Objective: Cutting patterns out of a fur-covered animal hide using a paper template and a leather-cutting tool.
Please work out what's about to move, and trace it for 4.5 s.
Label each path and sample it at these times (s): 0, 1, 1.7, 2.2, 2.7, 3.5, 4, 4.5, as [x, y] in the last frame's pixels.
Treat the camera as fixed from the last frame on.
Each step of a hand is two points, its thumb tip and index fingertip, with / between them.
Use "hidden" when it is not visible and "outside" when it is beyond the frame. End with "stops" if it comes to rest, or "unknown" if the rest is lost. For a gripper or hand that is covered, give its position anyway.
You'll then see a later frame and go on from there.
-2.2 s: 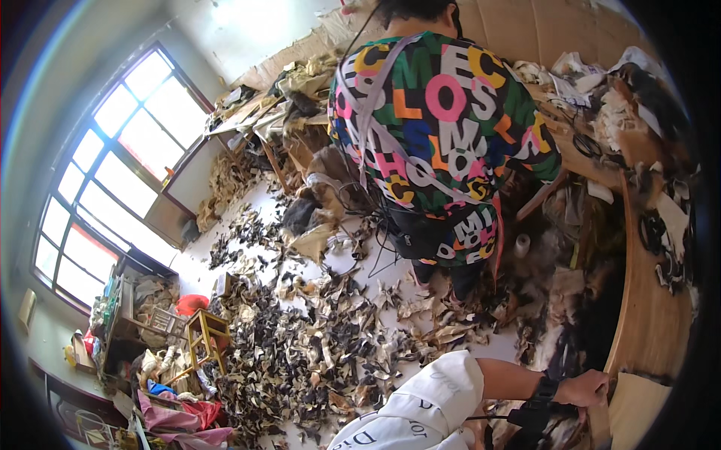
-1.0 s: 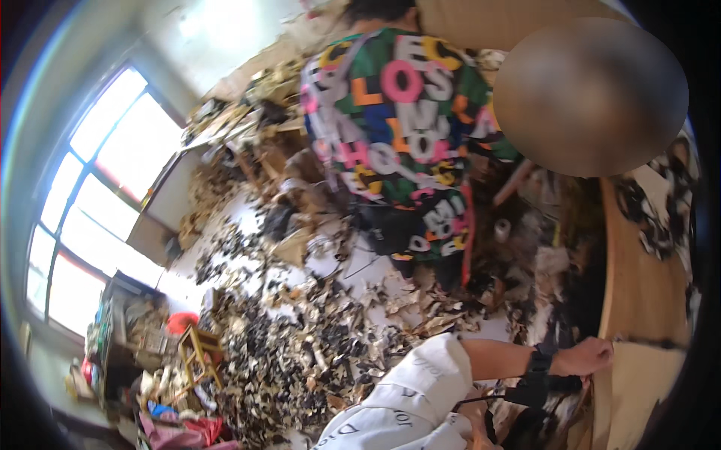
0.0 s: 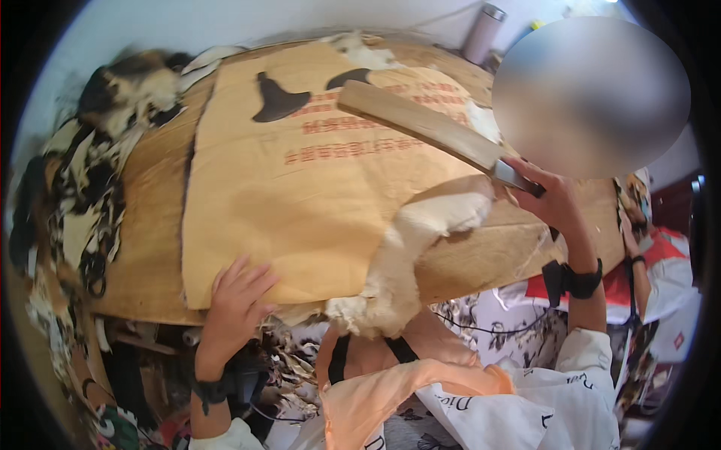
long wooden slat: [439, 132] [381, 138] [380, 176] [380, 176] [380, 176] [392, 151] [370, 127] [374, 127]
silver-handled leather knife: [518, 180] [439, 121] [400, 62] [389, 78] [390, 71] [526, 139] [528, 150] [525, 146]
yellow paper template with white back: [310, 180] [310, 180] [335, 150] [316, 152] [315, 157] [409, 119] stops
left hand: [268, 310]/[269, 277] [151, 163]/[154, 173] [200, 146]/[188, 165] [204, 149]/[192, 158] [208, 137]/[197, 150] [391, 146]/[398, 119] [394, 125]/[401, 106] [498, 168]/[491, 144]
right hand: [521, 188]/[508, 158] [443, 124]/[424, 112] [391, 61]/[396, 60] [364, 64]/[373, 59] [379, 65]/[386, 59] [522, 132]/[520, 131] [525, 144]/[523, 144] [518, 138]/[519, 144]

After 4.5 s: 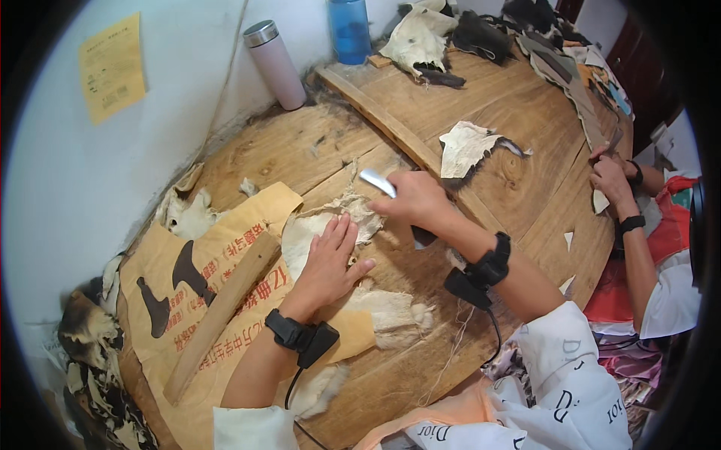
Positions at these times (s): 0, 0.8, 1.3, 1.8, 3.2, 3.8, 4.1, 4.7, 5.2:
silver-handled leather knife: [398, 198] [400, 149] [409, 189] [373, 322] [308, 228] [319, 242] [320, 243] [311, 217] [296, 260]
ragged hide scrap: hidden hidden hidden hidden [355, 201] [348, 204] [348, 205] [434, 169] hidden
left hand: [369, 263]/[353, 226] [352, 242]/[356, 224] [354, 235]/[360, 217] [413, 314]/[400, 273] [320, 215]/[331, 228] [359, 238]/[342, 240] [357, 237]/[342, 239] [326, 200]/[329, 211] [306, 244]/[325, 258]
right hand: [379, 201]/[391, 196] [384, 154]/[394, 151] [401, 189]/[403, 178] [388, 322]/[379, 305] [374, 232]/[357, 224] [368, 237]/[367, 231] [360, 219]/[357, 217] [461, 150]/[454, 142] [518, 326]/[513, 315]

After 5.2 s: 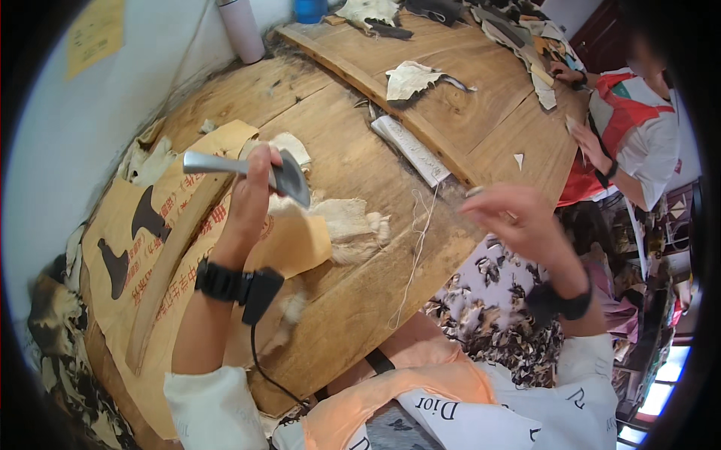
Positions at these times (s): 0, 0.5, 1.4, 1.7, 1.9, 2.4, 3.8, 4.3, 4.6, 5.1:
silver-handled leather knife: [248, 169] [301, 269] [366, 210] [374, 197] [359, 201] [349, 205] [339, 217] [370, 204] [355, 214] [320, 218]
cream fur scrap: hidden hidden hidden hidden hidden hidden [375, 265] [367, 265] [359, 266] [352, 275]
left hand: [257, 148]/[275, 169] [332, 293]/[315, 250] [338, 269]/[334, 235] [324, 263]/[334, 237] [324, 265]/[332, 239] [330, 271]/[335, 257] [368, 283]/[347, 256] [353, 276]/[346, 257] [352, 276]/[341, 260] [348, 288]/[341, 264]
right hand: [477, 215]/[470, 205] [313, 274]/[292, 253] [362, 215]/[364, 205] [365, 206]/[369, 191] [354, 217]/[357, 201] [343, 218]/[347, 207] [337, 242]/[328, 244] [366, 231]/[353, 241] [351, 240]/[341, 245] [320, 248]/[319, 243]

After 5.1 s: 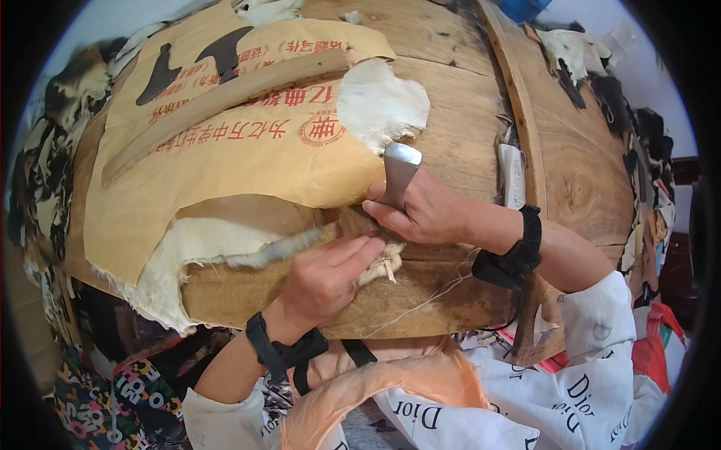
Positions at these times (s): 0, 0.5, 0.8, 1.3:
silver-handled leather knife: [397, 182] [381, 155] [460, 119] [481, 104]
cream fur scrap: [380, 259] [371, 281] [223, 352] hidden
left hand: [364, 266]/[380, 241] [348, 294]/[368, 271] [216, 354]/[210, 319] [327, 233]/[338, 165]
right hand: [373, 209]/[374, 202] [348, 191]/[362, 182] [416, 127]/[401, 136] [471, 112]/[478, 113]

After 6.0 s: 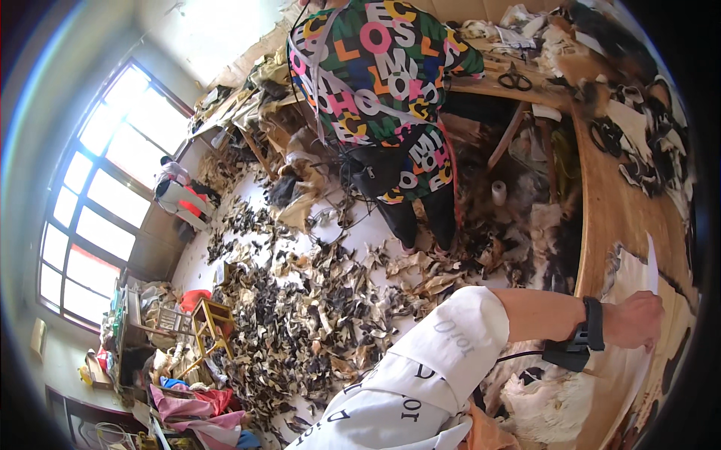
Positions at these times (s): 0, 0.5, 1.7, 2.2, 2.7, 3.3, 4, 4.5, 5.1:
long wooden slat: hidden hidden hidden outside [623, 429] [619, 446] stops
yellow paper template with white back: [653, 360] hidden [599, 412] [614, 381] stops
left hand: [642, 346]/[644, 349] [654, 361]/[658, 356] [664, 331]/[664, 328] [672, 291]/[671, 286] [613, 382]/[628, 373] outside unknown

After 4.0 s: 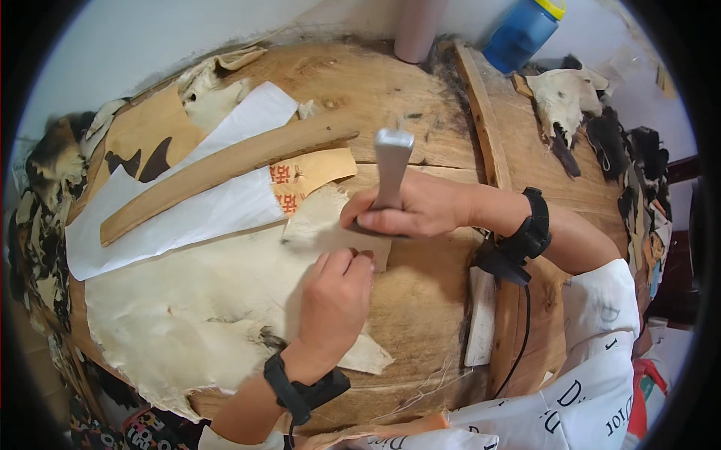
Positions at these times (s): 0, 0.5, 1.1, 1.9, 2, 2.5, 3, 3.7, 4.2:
silver-handled leather knife: [389, 191] [381, 212] [413, 194] [401, 224] [391, 225] [383, 210] [393, 216] [362, 245] [329, 218]
left hand: [368, 269]/[369, 259] [386, 267]/[379, 264] [398, 261]/[391, 254] [386, 274]/[384, 265] [385, 273]/[384, 269] [375, 276]/[372, 272] [375, 286]/[377, 278] [368, 283]/[364, 261] [368, 283]/[365, 261]
right hand: [366, 218]/[356, 219] [363, 245]/[350, 243] [390, 227]/[377, 228] [379, 254]/[365, 244] [370, 254]/[355, 244] [356, 242]/[346, 237] [357, 240]/[340, 242] [324, 253]/[303, 247] [305, 242]/[292, 245]

